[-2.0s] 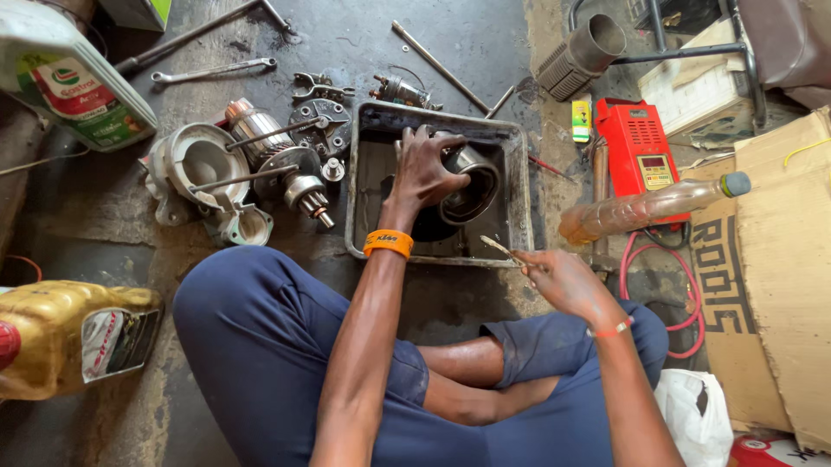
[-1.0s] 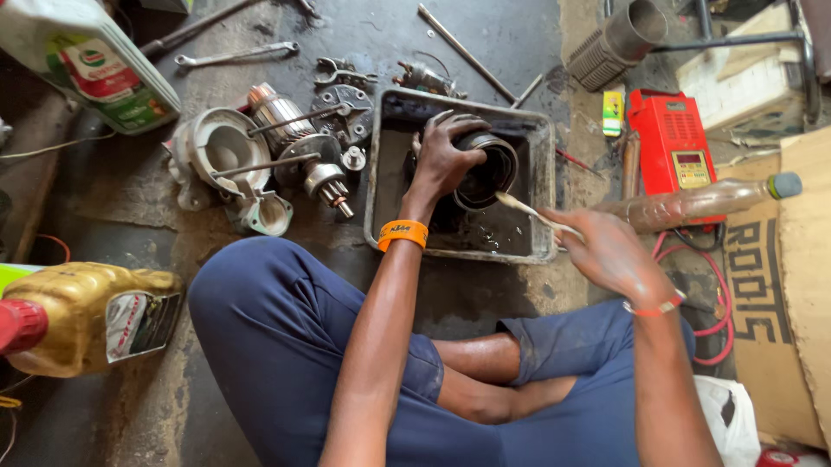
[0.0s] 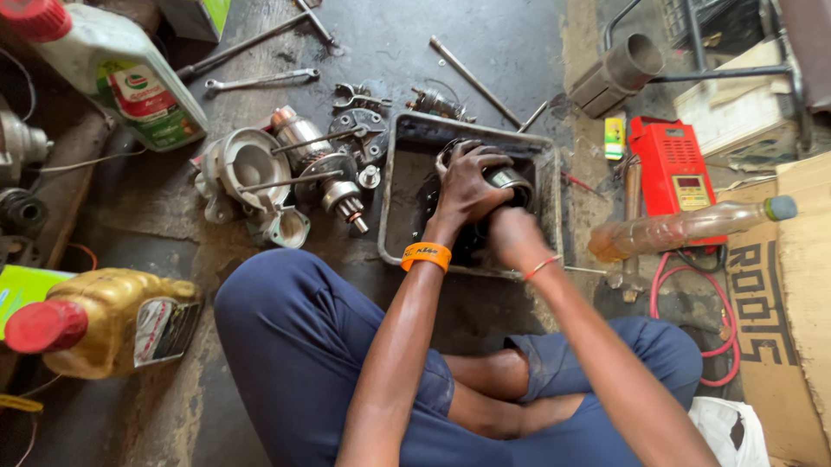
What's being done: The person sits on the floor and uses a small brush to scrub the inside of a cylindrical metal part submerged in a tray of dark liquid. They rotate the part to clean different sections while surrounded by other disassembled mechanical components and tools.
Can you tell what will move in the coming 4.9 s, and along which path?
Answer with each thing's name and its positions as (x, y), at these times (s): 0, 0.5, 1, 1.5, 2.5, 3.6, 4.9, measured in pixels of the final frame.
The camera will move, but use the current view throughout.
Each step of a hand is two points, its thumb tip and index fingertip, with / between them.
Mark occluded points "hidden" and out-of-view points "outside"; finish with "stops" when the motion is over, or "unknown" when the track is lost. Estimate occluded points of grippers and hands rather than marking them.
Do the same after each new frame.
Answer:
small toothbrush: (491, 219) (491, 213) (495, 223) (500, 234) (542, 270) (511, 238) (502, 233)
right hand: (499, 229)/(498, 226) (502, 240)/(501, 231) (501, 233)/(502, 230) (520, 251)/(508, 232) (560, 286)/(542, 269) (518, 242)/(507, 231) (521, 246)/(511, 240)

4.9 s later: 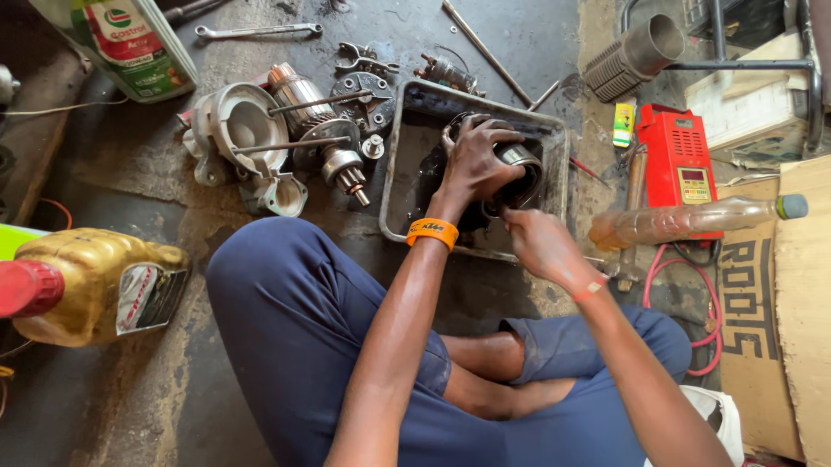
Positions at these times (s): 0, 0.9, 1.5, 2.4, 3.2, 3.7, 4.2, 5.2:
cylindrical metal motor housing: (504, 169) (502, 168) (504, 170) (499, 164) (493, 149) (499, 156) (488, 168) (488, 164)
small toothbrush: (504, 210) (502, 220) (508, 210) (513, 208) (515, 186) (518, 211) (495, 223) (505, 206)
left hand: (519, 172)/(518, 140) (517, 166)/(513, 134) (529, 171)/(525, 135) (512, 166)/(482, 94) (497, 148)/(430, 120) (495, 163)/(454, 114) (506, 167)/(491, 123) (508, 166)/(490, 126)
right hand: (523, 224)/(513, 218) (521, 240)/(516, 230) (523, 220)/(513, 216) (526, 229)/(515, 213) (526, 210)/(517, 186) (531, 236)/(523, 210) (524, 228)/(511, 216) (512, 224)/(517, 234)

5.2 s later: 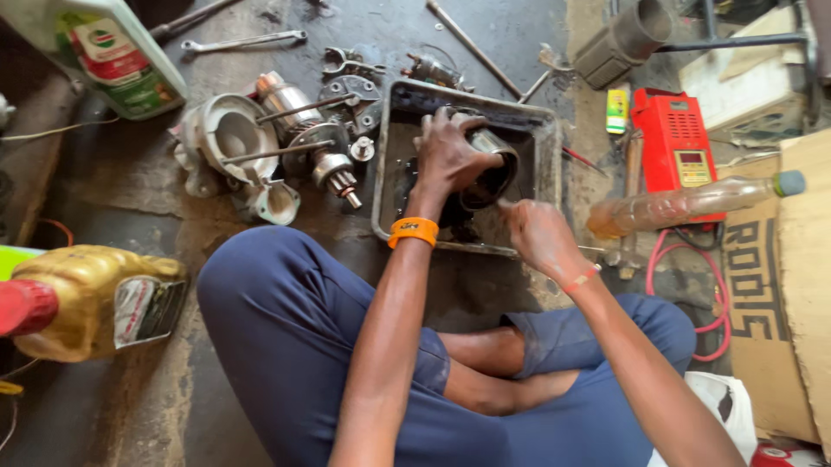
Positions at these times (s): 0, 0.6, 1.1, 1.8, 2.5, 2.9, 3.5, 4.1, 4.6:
small toothbrush: (501, 202) (488, 197) hidden hidden (506, 210) (494, 219) (484, 215) (493, 206) (489, 201)
right hand: (508, 221)/(514, 230) (498, 214)/(493, 210) (495, 209)/(497, 209) (504, 214)/(504, 214) (518, 238)/(515, 241) (517, 241)/(520, 248) (509, 226)/(489, 207) (509, 216)/(497, 208) (506, 221)/(506, 224)

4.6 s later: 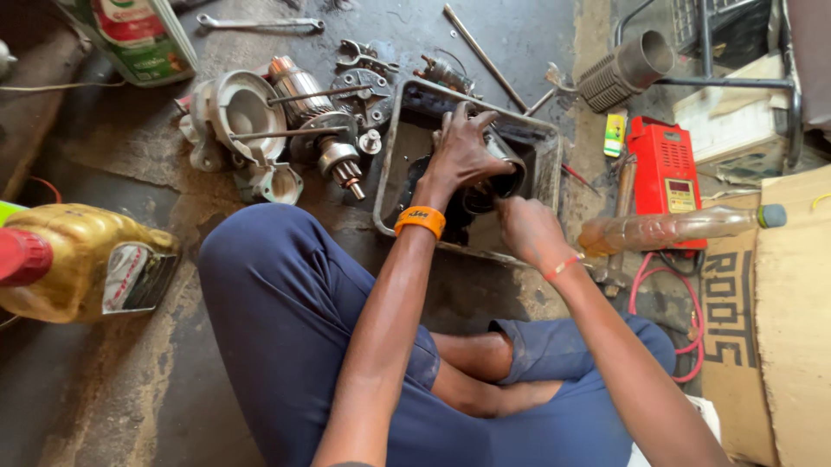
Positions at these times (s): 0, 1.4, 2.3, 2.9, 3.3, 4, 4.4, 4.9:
cylindrical metal motor housing: (491, 165) (499, 151) stops
small toothbrush: (495, 198) (510, 226) (509, 198) (519, 202) (511, 204) (503, 203) (501, 195) (502, 194)
left hand: (512, 170)/(499, 110) (490, 161)/(471, 104) (494, 156)/(472, 102) (495, 155)/(473, 102) (495, 158)/(473, 102) (503, 162)/(482, 102) stops
right hand: (510, 219)/(510, 223) (526, 239)/(509, 224) (522, 216)/(511, 195) (537, 221)/(526, 196) (523, 217)/(514, 204) (512, 211)/(505, 194) (510, 209)/(502, 201) (511, 207)/(504, 204)

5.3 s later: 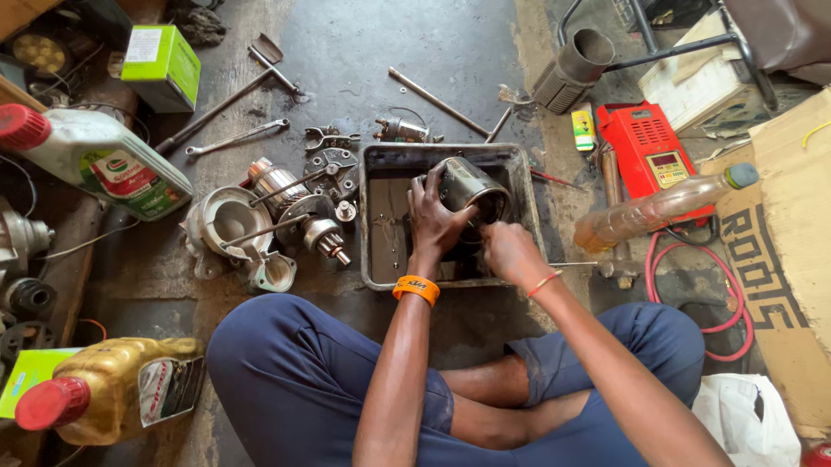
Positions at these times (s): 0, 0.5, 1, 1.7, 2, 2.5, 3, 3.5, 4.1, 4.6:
small toothbrush: (482, 227) (481, 224) (477, 224) (481, 238) (481, 243) (489, 241) (484, 262) (477, 260) (472, 236) (489, 213)
left hand: (478, 207)/(443, 164) (475, 206)/(439, 167) (475, 209)/(441, 170) (480, 213)/(441, 166) (478, 215)/(446, 165) (471, 202)/(438, 160) (458, 194)/(431, 166) (449, 191)/(425, 160) (460, 206)/(434, 159) (469, 208)/(443, 159)
right hand: (488, 242)/(483, 243) (490, 242)/(484, 240) (493, 246)/(486, 239) (502, 258)/(489, 245) (498, 254)/(487, 241) (500, 255)/(489, 236) (507, 268)/(495, 254) (501, 268)/(490, 257) (487, 240)/(481, 241) (499, 237)/(492, 231)

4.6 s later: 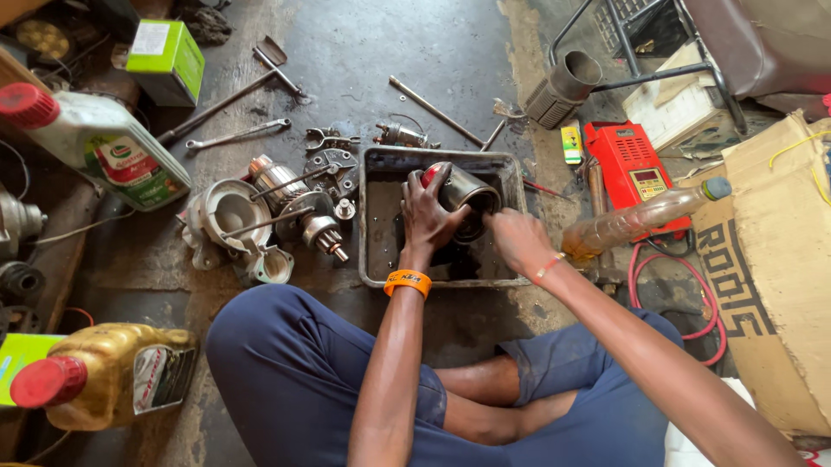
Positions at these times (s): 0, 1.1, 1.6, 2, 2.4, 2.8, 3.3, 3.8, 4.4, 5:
small toothbrush: (487, 217) (491, 218) (490, 238) (487, 242) (486, 246) (498, 229) (492, 247) (488, 251) (486, 226) (504, 242)
left hand: (468, 210)/(445, 162) (467, 205)/(445, 161) (463, 208)/(444, 162) (462, 209)/(444, 162) (466, 213)/(448, 164) (466, 206)/(443, 160) (470, 212)/(452, 163) (470, 212)/(452, 165) (464, 197)/(418, 179) (449, 199)/(422, 165)
right hand: (496, 240)/(489, 234) (496, 248)/(495, 241) (515, 259)/(499, 245) (517, 267)/(496, 247) (508, 249)/(505, 246) (505, 247)/(510, 256) (510, 252)/(516, 256) (512, 261)/(516, 262) (501, 233)/(499, 232) (524, 256)/(521, 248)

